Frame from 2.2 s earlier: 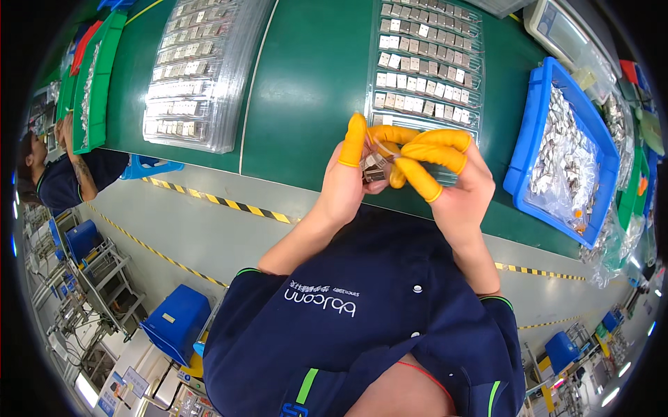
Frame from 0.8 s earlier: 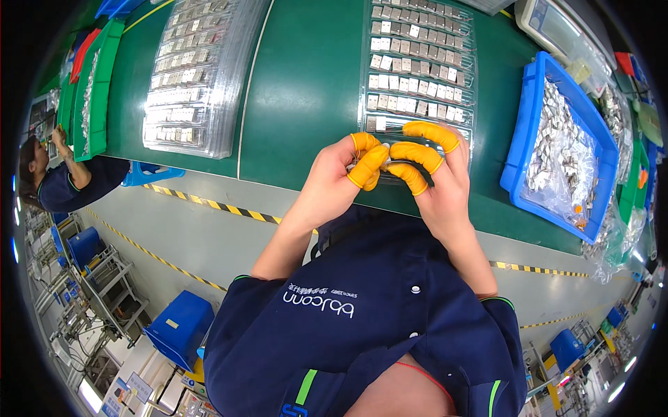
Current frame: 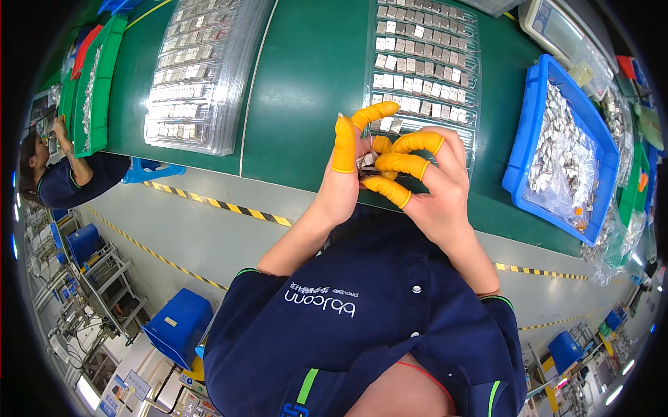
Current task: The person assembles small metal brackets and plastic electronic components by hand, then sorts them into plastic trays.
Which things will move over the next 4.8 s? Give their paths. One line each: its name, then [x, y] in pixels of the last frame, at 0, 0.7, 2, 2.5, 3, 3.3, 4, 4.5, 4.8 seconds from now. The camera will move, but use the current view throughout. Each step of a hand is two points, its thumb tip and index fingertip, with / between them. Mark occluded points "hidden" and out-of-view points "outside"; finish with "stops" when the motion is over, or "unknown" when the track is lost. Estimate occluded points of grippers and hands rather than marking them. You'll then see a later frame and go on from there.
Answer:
first handful of metal connectors: [366, 163] [388, 180] hidden [376, 135] [400, 160] [391, 159] [371, 157] [370, 150] [387, 161]
silver USB connector with wires: hidden [405, 150] [403, 127] [405, 127] stops
silver USB connector with wires: hidden hidden hidden hidden [434, 154] [426, 153] [421, 130] hidden hidden
left hand: [334, 113]/[391, 112] [393, 148]/[411, 160] [378, 145]/[377, 132] [320, 94]/[400, 97] [381, 116]/[421, 124] [416, 154]/[421, 148] [370, 128]/[393, 143] [331, 110]/[388, 111] [350, 119]/[414, 125]
right hand: [384, 182]/[390, 155] [416, 162]/[419, 146] [425, 144]/[430, 133] [387, 186]/[390, 155] [438, 167]/[448, 150] [430, 168]/[441, 150] [429, 148]/[438, 135] [422, 164]/[434, 144] [397, 188]/[399, 167]

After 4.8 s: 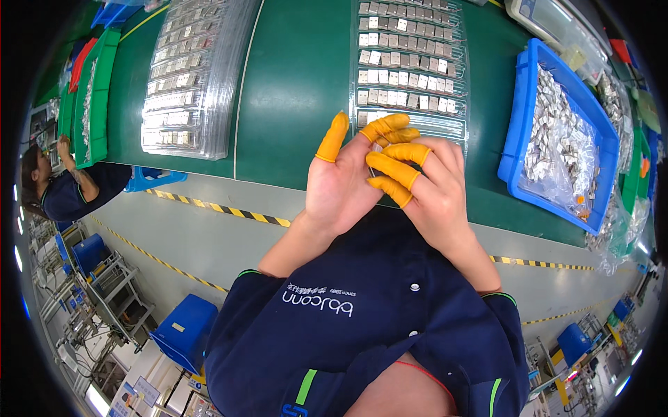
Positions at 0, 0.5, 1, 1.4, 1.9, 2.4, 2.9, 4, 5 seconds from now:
first handful of metal connectors: [375, 156] [371, 179] [358, 167] [317, 153] [311, 150] [311, 151] [318, 150] hidden [387, 146]
silver USB connector with wires: hidden [415, 171] [393, 157] [347, 132] [342, 129] [344, 130] [352, 130] [413, 131] hidden
left hand: [335, 116]/[401, 118] [404, 178]/[408, 169] [385, 156]/[385, 151] [338, 132]/[341, 129] [335, 129]/[334, 124] [336, 129]/[334, 124] [342, 130]/[344, 126] [382, 141]/[381, 123] [331, 128]/[372, 82]
right hand: [387, 184]/[387, 161] [418, 187]/[427, 166] [410, 164]/[418, 152] [408, 143]/[415, 131] [420, 134]/[419, 120] [400, 143]/[401, 127] [435, 139]/[433, 127] [424, 152]/[430, 141] [407, 177]/[421, 141]

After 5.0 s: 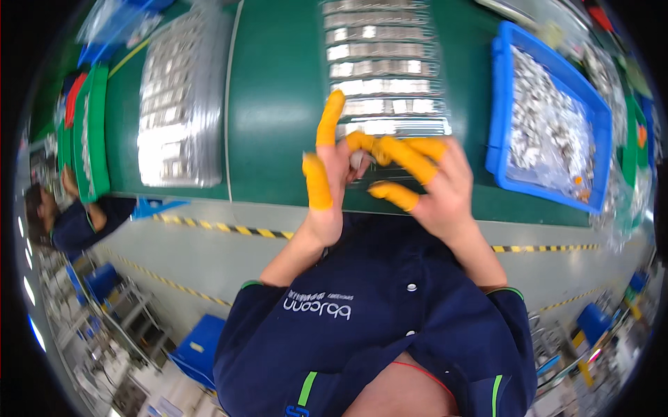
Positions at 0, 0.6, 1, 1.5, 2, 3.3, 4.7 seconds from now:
second handful of metal connectors: hidden hidden hidden hidden hidden [531, 151] [539, 139]
left hand: [299, 153]/[339, 99] [506, 213]/[475, 100] [538, 137]/[530, 119] [521, 135]/[519, 116] [513, 136]/[521, 120] [540, 120]/[540, 137] [546, 117]/[558, 130]
right hand: [385, 185]/[392, 149] [470, 197]/[490, 184] [575, 168]/[588, 151] [566, 161]/[572, 132] [570, 151]/[569, 138] [576, 152]/[580, 137] [554, 164]/[561, 148]

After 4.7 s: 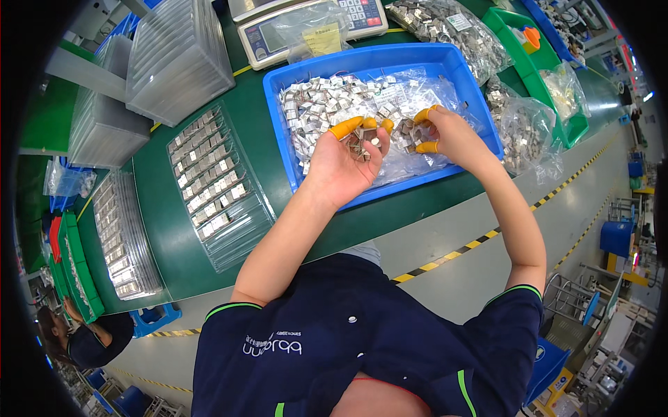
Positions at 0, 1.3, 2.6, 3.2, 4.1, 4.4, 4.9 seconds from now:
second handful of metal connectors: [358, 144] [362, 150] [308, 187] [276, 203] [269, 262] [267, 276] [283, 278]
left hand: [354, 119]/[374, 120] [355, 127]/[376, 130] [314, 147]/[311, 172] [277, 168]/[270, 200] [259, 234]/[270, 249] [260, 249]/[266, 264] [276, 244]/[295, 263]
right hand: [421, 148]/[422, 127] [438, 129]/[434, 118] [407, 157]/[414, 137] [411, 145]/[416, 124] [423, 129]/[421, 124] [402, 139]/[408, 129] [369, 196]/[361, 181]

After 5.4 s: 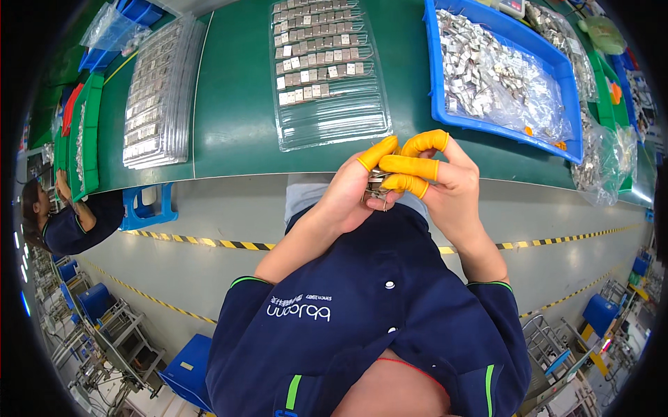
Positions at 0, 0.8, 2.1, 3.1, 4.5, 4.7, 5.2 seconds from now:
second handful of metal connectors: [376, 186] [334, 154] [304, 146] [316, 135] [331, 157] [333, 161] [324, 142]
silver USB connector with wires: hidden [353, 120] [334, 88] stops
silver USB connector with wires: hidden hidden [308, 120] [338, 120] [340, 83] stops
left hand: [382, 138]/[405, 160] [329, 111]/[353, 123] [299, 110]/[324, 115] [333, 116]/[342, 124] [324, 111]/[355, 130] [338, 116]/[359, 135] [345, 128]/[348, 130]
right hand: [400, 182]/[396, 160] [373, 133]/[374, 118] [350, 110]/[346, 88] [353, 123]/[357, 100] [359, 123]/[361, 107] [358, 125]/[358, 109] [369, 134]/[368, 120]

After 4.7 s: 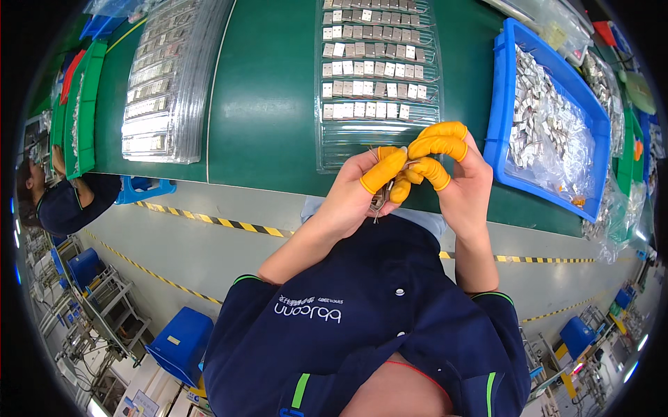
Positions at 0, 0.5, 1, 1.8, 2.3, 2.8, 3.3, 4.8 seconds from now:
second handful of metal connectors: [379, 197] [372, 173] [364, 170] [373, 178] [377, 183] [373, 171] [375, 176] [273, 163]
silver USB connector with wires: [407, 162] [404, 161] [397, 153] [415, 111] stops
silver USB connector with wires: hidden hidden hidden hidden [406, 162] [414, 154] [418, 168] [421, 114]
left hand: [394, 149]/[410, 170] [399, 163]/[399, 163] [393, 157]/[391, 155] [343, 131]/[402, 144] [384, 145]/[404, 152] [403, 160]/[409, 157] [407, 173]/[407, 164] [295, 134]/[303, 126]
right hand: [413, 164]/[418, 146] [421, 172]/[424, 159] [410, 169]/[415, 151] [409, 164]/[412, 138] [421, 166]/[425, 151] [425, 173]/[429, 159] [422, 187]/[422, 169] [433, 133]/[439, 119]

